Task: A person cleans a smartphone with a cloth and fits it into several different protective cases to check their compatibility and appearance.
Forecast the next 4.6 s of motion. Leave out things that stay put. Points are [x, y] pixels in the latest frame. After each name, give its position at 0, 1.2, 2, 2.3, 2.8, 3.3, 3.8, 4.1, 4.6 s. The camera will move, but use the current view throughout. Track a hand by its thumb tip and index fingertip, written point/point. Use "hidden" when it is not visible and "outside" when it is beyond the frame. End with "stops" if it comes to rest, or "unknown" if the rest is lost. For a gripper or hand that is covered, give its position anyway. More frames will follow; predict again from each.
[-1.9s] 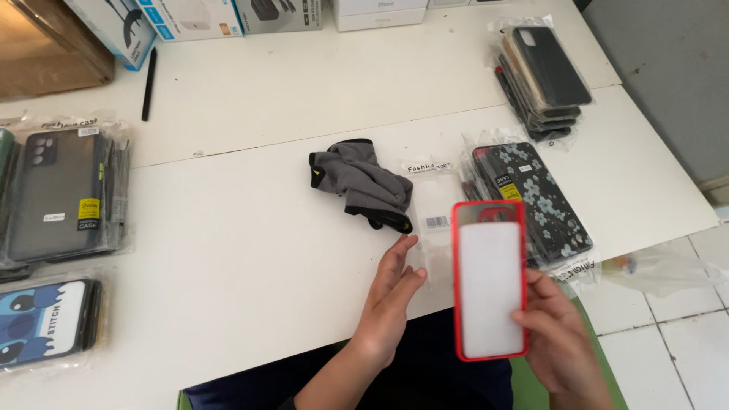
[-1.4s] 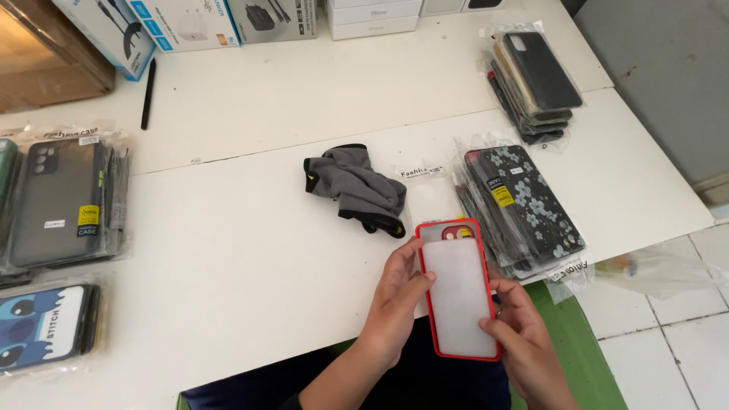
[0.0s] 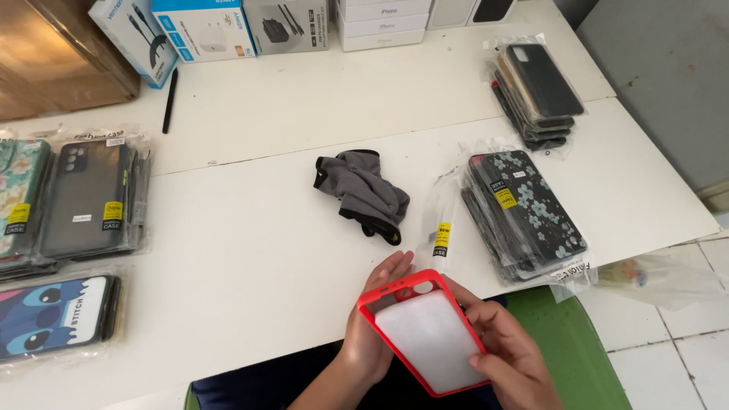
red-edged translucent phone case: [426, 333] [406, 339] [421, 324] [421, 323] [423, 322] [437, 293] [420, 281] stops
clear plastic Fashion Case sleeve: [440, 230] [419, 195] [420, 193] [414, 191] [380, 184] [325, 158] [298, 146] [309, 154] [304, 159]
left hand: [384, 271]/[403, 252] [409, 242]/[418, 215] [409, 238]/[420, 219] [404, 234]/[414, 220] [383, 222]/[385, 198] [348, 201]/[343, 183] [328, 194]/[324, 177] [335, 199]/[334, 177] [333, 199]/[332, 184]
right hand: [469, 354]/[468, 334] [457, 344]/[431, 338] [470, 326]/[444, 314] [468, 325]/[445, 315] [472, 324]/[449, 316] [470, 304]/[461, 265] [452, 289]/[440, 252] stops

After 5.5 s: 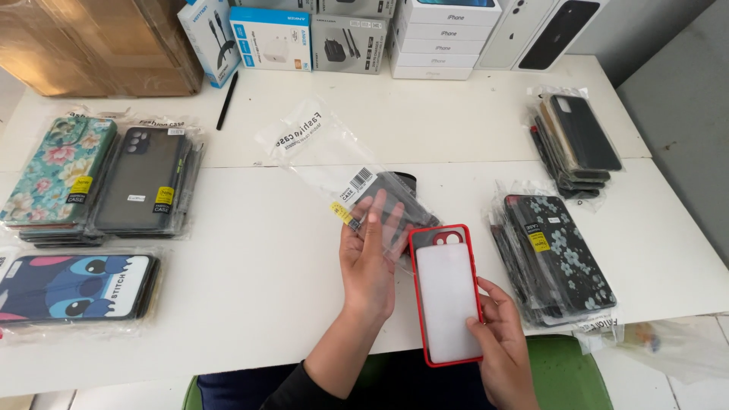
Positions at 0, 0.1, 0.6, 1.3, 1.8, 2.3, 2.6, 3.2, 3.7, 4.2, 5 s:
red-edged translucent phone case: [447, 295] [451, 292] [439, 305] [418, 285] [413, 254] [420, 226] [410, 223] [416, 227] [413, 223] [379, 219] [332, 262]
clear plastic Fashion Case sleeve: [351, 182] [346, 183] [375, 185] [380, 182] [400, 205] [418, 214] [408, 211] [415, 215] [410, 212] [376, 209] [330, 254]
left hand: [371, 216]/[372, 203] [368, 216]/[371, 206] [393, 219]/[390, 201] [388, 219]/[384, 194] [399, 237]/[397, 206] [416, 262]/[412, 224] [407, 255]/[403, 223] [405, 259]/[409, 226] [393, 260]/[403, 237] [366, 259]/[367, 233] [323, 300]/[322, 263]
right hand: [473, 318]/[478, 281] [475, 316]/[483, 280] [467, 322]/[466, 285] [443, 356]/[455, 319] [438, 321]/[451, 305] [436, 299]/[451, 288] [438, 294]/[450, 276] [451, 280]/[449, 262] [458, 277]/[453, 255] [417, 291]/[422, 292] [372, 328]/[377, 335]

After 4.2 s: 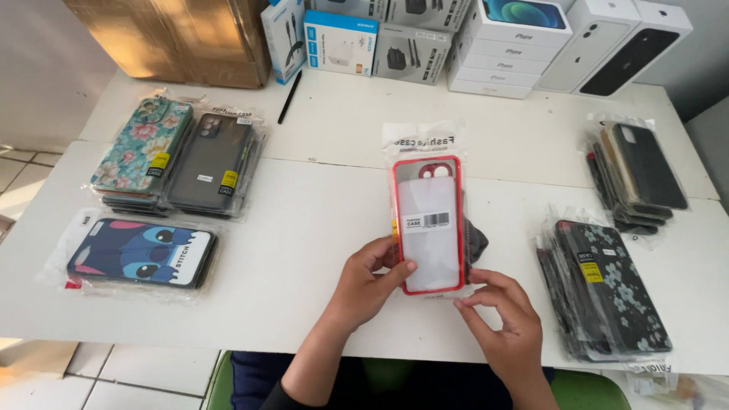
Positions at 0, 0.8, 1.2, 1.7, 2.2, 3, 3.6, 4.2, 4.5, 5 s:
red-edged translucent phone case: [429, 225] [376, 262] [368, 268] [368, 266] [371, 268] [362, 266] stops
clear plastic Fashion Case sleeve: [428, 215] [375, 254] [367, 260] [366, 258] [370, 260] [361, 258] stops
left hand: [413, 263]/[415, 238] [364, 298]/[366, 262] [358, 315]/[348, 289] [346, 319]/[341, 323] [340, 316]/[339, 318] [335, 316]/[331, 319] [332, 316]/[330, 319] [333, 316]/[332, 318] [330, 316]/[335, 302] [346, 331]/[339, 328]
right hand: [460, 303]/[465, 304] [409, 333]/[413, 340] [403, 336]/[394, 308] [406, 315]/[403, 310] [409, 318]/[407, 320] [398, 313]/[396, 316] [396, 312]/[395, 316] [394, 311]/[400, 314] [395, 312]/[399, 313] [404, 315]/[406, 321]

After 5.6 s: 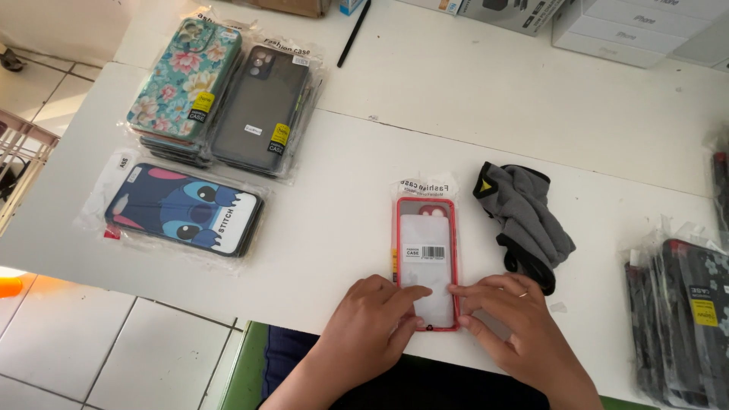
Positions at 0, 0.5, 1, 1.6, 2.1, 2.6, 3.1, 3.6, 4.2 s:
red-edged translucent phone case: [427, 263] [427, 263] [428, 262] [428, 264] [429, 264] [426, 262] [427, 265] [436, 267] [461, 251]
clear plastic Fashion Case sleeve: [427, 254] [427, 253] [428, 253] [428, 255] [429, 255] [426, 252] [427, 255] [435, 255] [463, 241]
left hand: [417, 318]/[426, 292] [407, 308]/[417, 277] [406, 310]/[415, 298] [404, 310]/[414, 300] [392, 317]/[394, 300] [381, 310]/[390, 267] [376, 309]/[396, 258] [386, 315]/[385, 235] [406, 300]/[407, 249]
right hand: [464, 320]/[456, 316] [460, 317]/[458, 315] [455, 321]/[438, 320] [478, 313]/[460, 314] [466, 325]/[447, 320] [453, 319]/[406, 315] [463, 308]/[479, 262] [467, 316]/[466, 281] [482, 311]/[488, 278]

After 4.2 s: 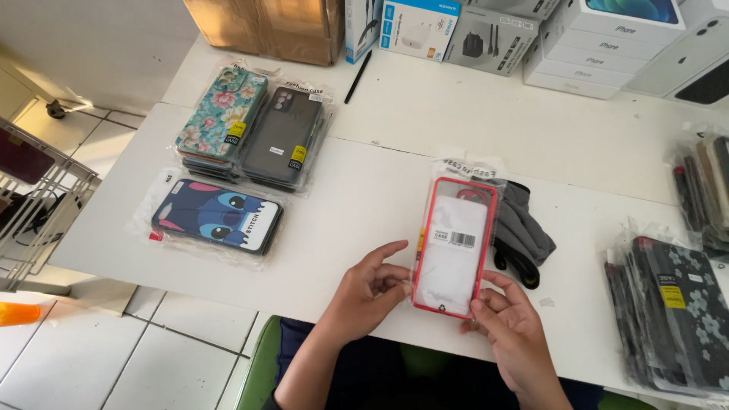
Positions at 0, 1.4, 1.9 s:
left hand: [407, 287]/[407, 245] [414, 273]/[425, 254] [415, 281]/[426, 263]
right hand: [475, 301]/[480, 274] [462, 307]/[487, 253] [459, 310]/[489, 263]

